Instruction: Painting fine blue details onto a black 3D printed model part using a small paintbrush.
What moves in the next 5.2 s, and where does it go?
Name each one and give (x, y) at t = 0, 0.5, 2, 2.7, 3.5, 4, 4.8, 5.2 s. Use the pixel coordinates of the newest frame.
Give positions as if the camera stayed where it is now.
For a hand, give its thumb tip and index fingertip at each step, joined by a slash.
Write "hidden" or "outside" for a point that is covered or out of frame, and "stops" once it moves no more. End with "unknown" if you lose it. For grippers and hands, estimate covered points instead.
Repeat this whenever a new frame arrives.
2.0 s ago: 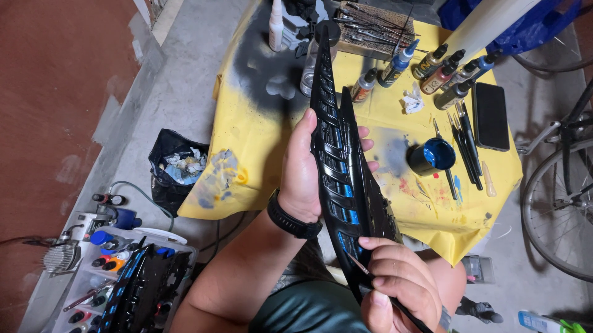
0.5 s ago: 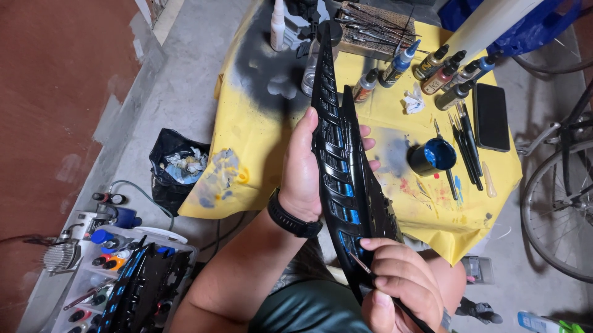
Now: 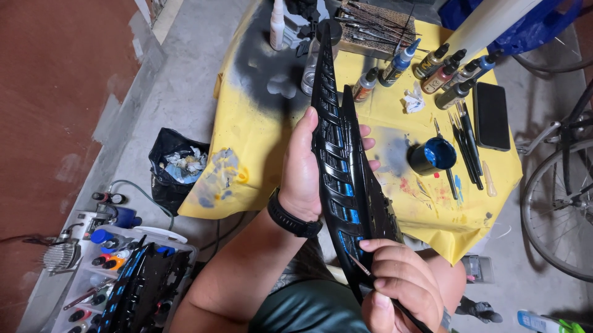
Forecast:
black wing-shaped model part: (348, 180) (349, 180) (365, 145) (363, 140) (356, 140) stops
black-handled fine paintbrush: (397, 302) (397, 305) (486, 163) (516, 188) (408, 225) (393, 238) stops
left hand: (310, 111)/(358, 120) (311, 111)/(357, 117) (347, 93)/(388, 98) (351, 88)/(395, 98) (345, 92)/(381, 105) stops
right hand: (383, 297)/(382, 287) (384, 299)/(384, 290) (465, 157)/(466, 157) (487, 172)/(486, 169) (379, 219)/(378, 215) (365, 223)/(366, 220) (359, 221)/(360, 219) (360, 220)/(361, 219)

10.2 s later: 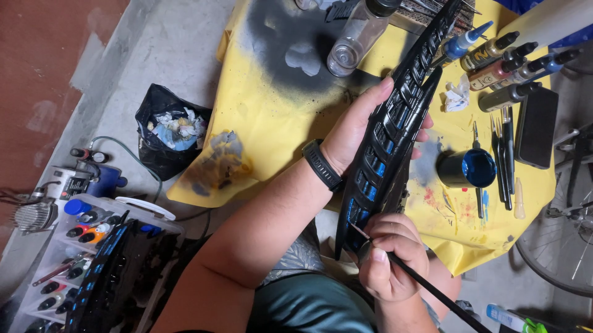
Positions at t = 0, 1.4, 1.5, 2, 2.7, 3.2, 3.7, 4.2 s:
black wing-shaped model part: (389, 146) (389, 145) (389, 145) (390, 146) (390, 149) (400, 151) stops
black-handled fine paintbrush: (417, 277) (420, 279) (420, 279) (423, 280) (486, 265) (534, 271) (537, 194) (520, 180)
left hand: (388, 81)/(426, 107) (388, 81)/(426, 107) (388, 81)/(427, 107) (388, 81)/(427, 106) (381, 78)/(440, 95) (387, 82)/(447, 94) stops
right hand: (380, 248)/(378, 246) (379, 249)/(379, 246) (380, 249)/(379, 247) (383, 250)/(380, 249) (467, 260)/(452, 249) (519, 257)/(513, 252) (518, 180)/(519, 181) (505, 168)/(507, 170)

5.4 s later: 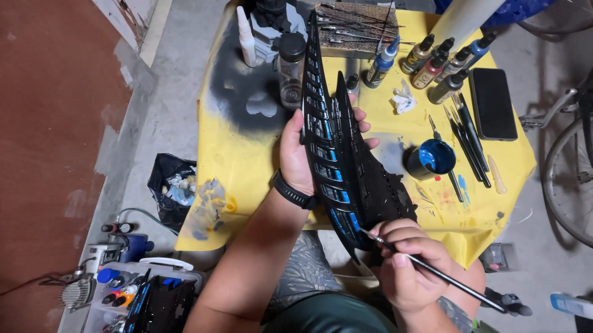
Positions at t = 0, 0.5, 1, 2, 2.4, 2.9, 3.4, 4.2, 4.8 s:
black wing-shaped model part: (347, 166) (354, 172) (365, 198) (348, 215) (349, 211) (355, 209) stops
black-handled fine paintbrush: (433, 271) (436, 289) (443, 326) outside outside (421, 332) (408, 332) (405, 332) (402, 327)
left hand: (301, 113)/(353, 98) (303, 128)/(353, 104) (295, 160)/(343, 131) (276, 183)/(326, 141) (284, 182)/(335, 142) (305, 184)/(356, 154) stops
right hand: (398, 256)/(398, 249) (408, 270)/(407, 261) (425, 312)/(426, 300) (395, 328)/(401, 319) (417, 330)/(417, 312) (390, 310)/(392, 301) (376, 308)/(380, 297) (374, 305)/(379, 294) (373, 303)/(378, 293)

